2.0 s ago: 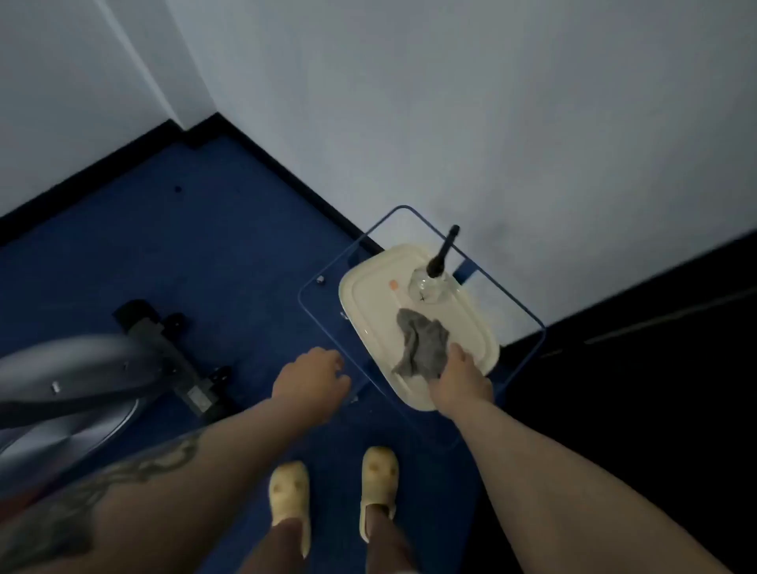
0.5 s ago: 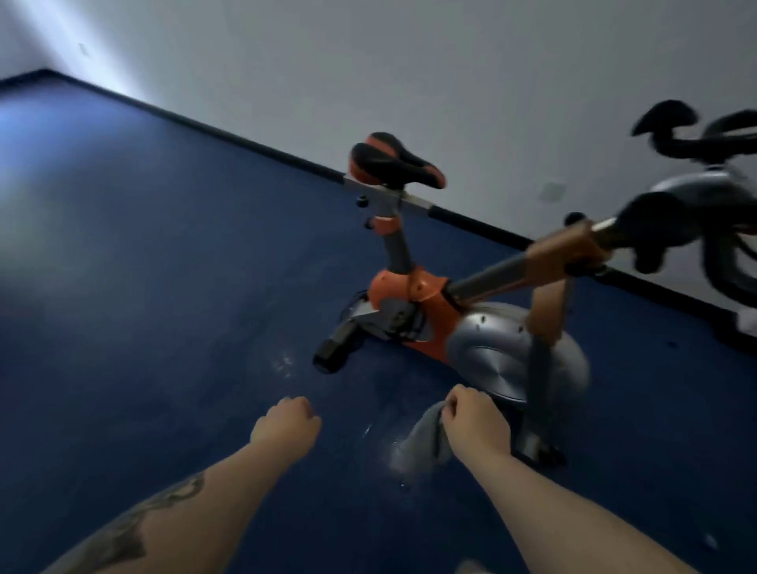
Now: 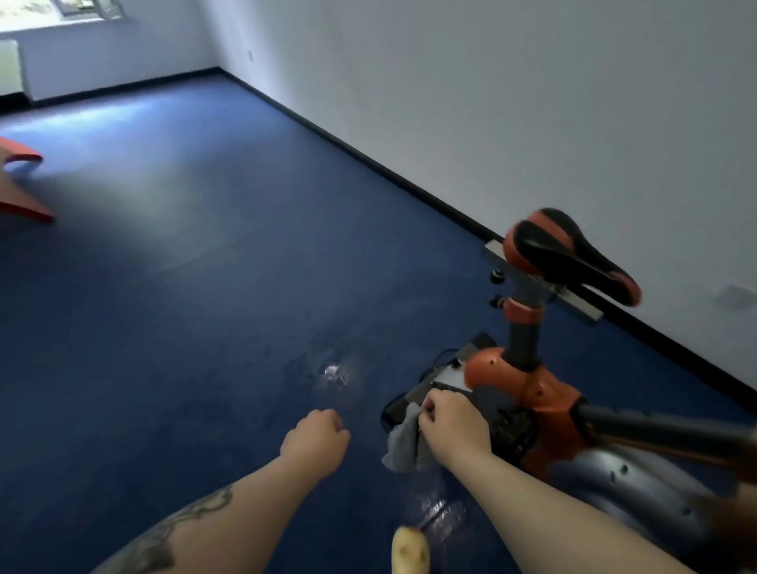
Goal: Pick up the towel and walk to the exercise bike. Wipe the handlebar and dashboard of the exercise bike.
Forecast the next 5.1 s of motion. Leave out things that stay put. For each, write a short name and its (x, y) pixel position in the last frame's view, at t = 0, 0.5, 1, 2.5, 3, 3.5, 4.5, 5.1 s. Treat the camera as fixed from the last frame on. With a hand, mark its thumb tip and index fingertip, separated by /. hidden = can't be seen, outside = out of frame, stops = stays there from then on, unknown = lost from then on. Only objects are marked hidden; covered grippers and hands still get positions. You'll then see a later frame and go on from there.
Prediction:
gray towel: (407, 443) (354, 298) (388, 225) (596, 186) (687, 208) (742, 238) outside outside
left hand: (338, 429)/(338, 431) (304, 292)/(307, 298) (349, 208)/(352, 214) (594, 172)/(597, 182) (707, 200)/(709, 212) outside outside outside
right hand: (426, 406)/(425, 412) (371, 271)/(369, 276) (403, 214)/(399, 216) (619, 186)/(613, 186) (710, 212)/(705, 214) outside outside outside

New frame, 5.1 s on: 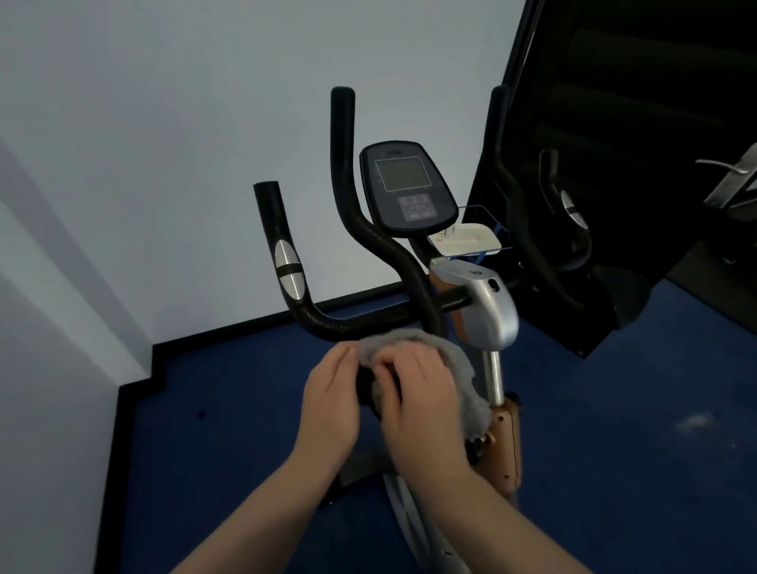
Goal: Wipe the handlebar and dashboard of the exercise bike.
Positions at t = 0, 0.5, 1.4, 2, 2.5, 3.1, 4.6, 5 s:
gray towel: (440, 361) (390, 346) (404, 373) (417, 366) (395, 384) (411, 341) (409, 291) (417, 252)
left hand: (352, 347)/(384, 351) (363, 343)/(387, 350) (376, 347)/(397, 351) (372, 344)/(395, 353) (358, 352)/(392, 344) (340, 351)/(381, 357) (378, 314)/(391, 302) (369, 314)/(389, 304)
right hand: (380, 371)/(372, 369) (395, 329)/(392, 318) (410, 349)/(409, 327) (433, 353)/(432, 358) (405, 366)/(402, 343) (386, 384)/(371, 350) (417, 297)/(405, 277) (423, 221)/(422, 203)

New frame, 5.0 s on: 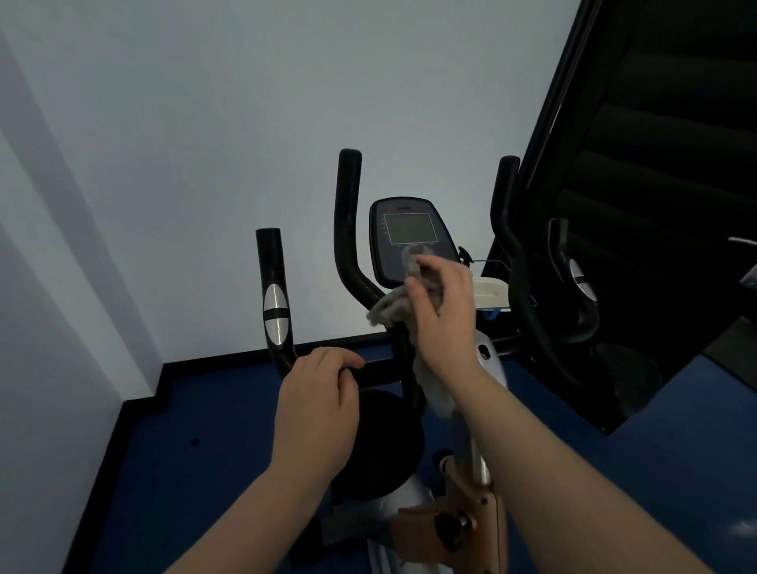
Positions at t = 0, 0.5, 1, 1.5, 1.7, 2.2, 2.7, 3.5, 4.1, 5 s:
gray towel: (402, 310) (401, 355) (403, 364) (394, 335) (390, 340) (359, 273) (347, 251) (352, 225) (367, 228) (344, 186)
left hand: (344, 369)/(366, 361) (346, 366)/(368, 362) (344, 366)/(364, 361) (340, 369)/(363, 361) (342, 366)/(359, 352) (281, 231)/(294, 218) (295, 229)/(307, 231) stops
right hand: (411, 280)/(412, 263) (398, 350)/(397, 337) (402, 350)/(402, 338) (388, 313)/(387, 305) (390, 353)/(391, 331) (362, 239)/(358, 232) (339, 231)/(343, 225) (355, 193)/(358, 185) (315, 149)/(322, 170) (355, 168)/(361, 145)

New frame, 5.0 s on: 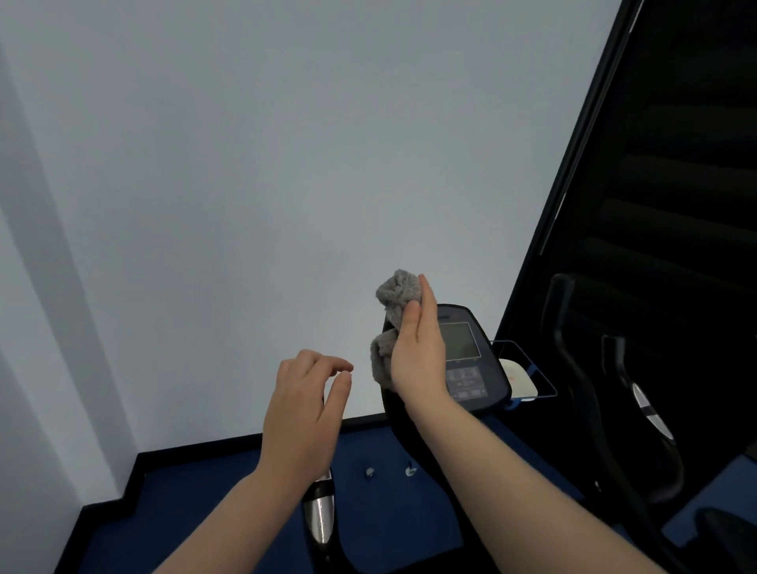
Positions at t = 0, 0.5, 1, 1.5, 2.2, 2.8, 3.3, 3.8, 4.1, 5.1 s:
gray towel: (395, 314) (403, 329) (377, 353) (394, 293) (395, 338) (372, 396) (442, 471) (490, 542) (499, 553) outside
left hand: (341, 370)/(356, 369) (342, 372)/(354, 371) (343, 371)/(353, 372) (340, 371)/(353, 375) (339, 369)/(351, 374) (340, 368)/(351, 375) (364, 421)/(362, 386) outside/(479, 540) outside/(458, 553) (338, 434)/(358, 418)
right hand: (411, 297)/(414, 269) (428, 269)/(401, 277) (392, 326)/(393, 311) (388, 312)/(388, 286) (377, 402)/(369, 392) (379, 415)/(367, 397) (458, 501)/(436, 492) (514, 551)/(489, 520) outside/(517, 566) (432, 555)/(412, 526)

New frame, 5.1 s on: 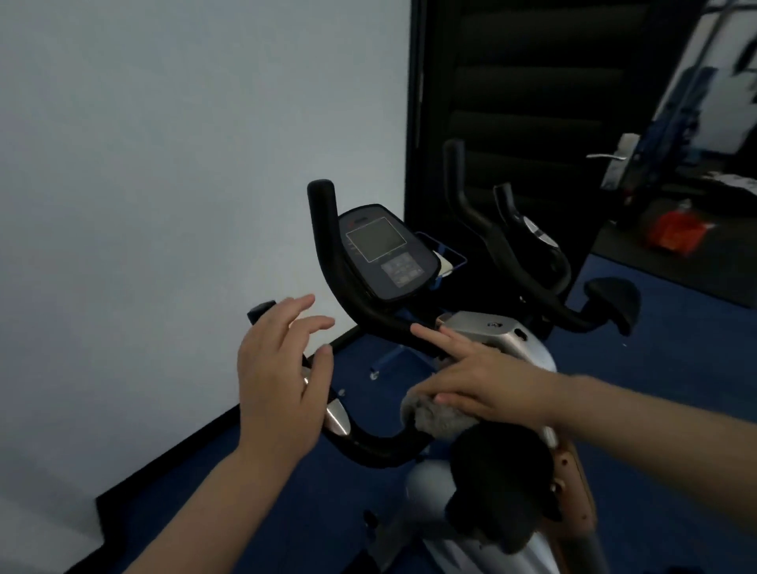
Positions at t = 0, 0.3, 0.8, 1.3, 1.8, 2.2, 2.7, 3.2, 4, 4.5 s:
gray towel: (434, 417) (422, 435) (416, 459) (405, 475) (377, 452) (406, 415) (321, 465) (299, 417) (271, 426) (285, 419)
left hand: (320, 348)/(332, 327) (328, 354)/(344, 351) (323, 356)/(334, 349) (293, 327)/(311, 318) (297, 327)/(313, 325) (297, 325)/(313, 326) (275, 317)/(302, 304) (246, 333)/(267, 293) (225, 327)/(252, 292) (283, 338)/(317, 316)
right hand: (433, 397)/(409, 389) (415, 416)/(391, 407) (382, 418)/(389, 426) (427, 377)/(413, 366) (408, 406)/(387, 401) (387, 420)/(365, 424) (354, 412)/(352, 398) (311, 380)/(317, 340) (285, 319)/(294, 306) (300, 381)/(312, 370)

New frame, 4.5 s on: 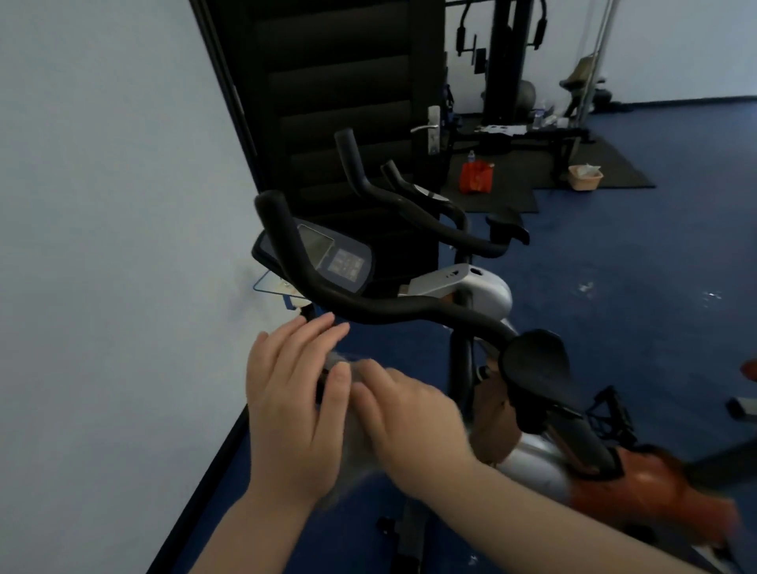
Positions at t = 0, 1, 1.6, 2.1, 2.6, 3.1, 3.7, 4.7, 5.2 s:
gray towel: (352, 444) (440, 447) (415, 463) (359, 422) (281, 351) (362, 405) (435, 414) (363, 418) (401, 425)
left hand: (332, 356)/(344, 322) (343, 360)/(346, 345) (343, 352)/(350, 339) (278, 377)/(276, 329) (288, 384)/(267, 326) (306, 354)/(322, 330) (312, 342)/(337, 345) (317, 363)/(302, 320) (333, 490)/(313, 420)
right hand: (348, 398)/(347, 384) (447, 354)/(479, 331) (426, 398)/(410, 368) (369, 432)/(366, 387) (278, 361)/(277, 338) (371, 433)/(375, 416) (446, 362)/(477, 364) (353, 415)/(355, 390) (410, 471)/(397, 419)

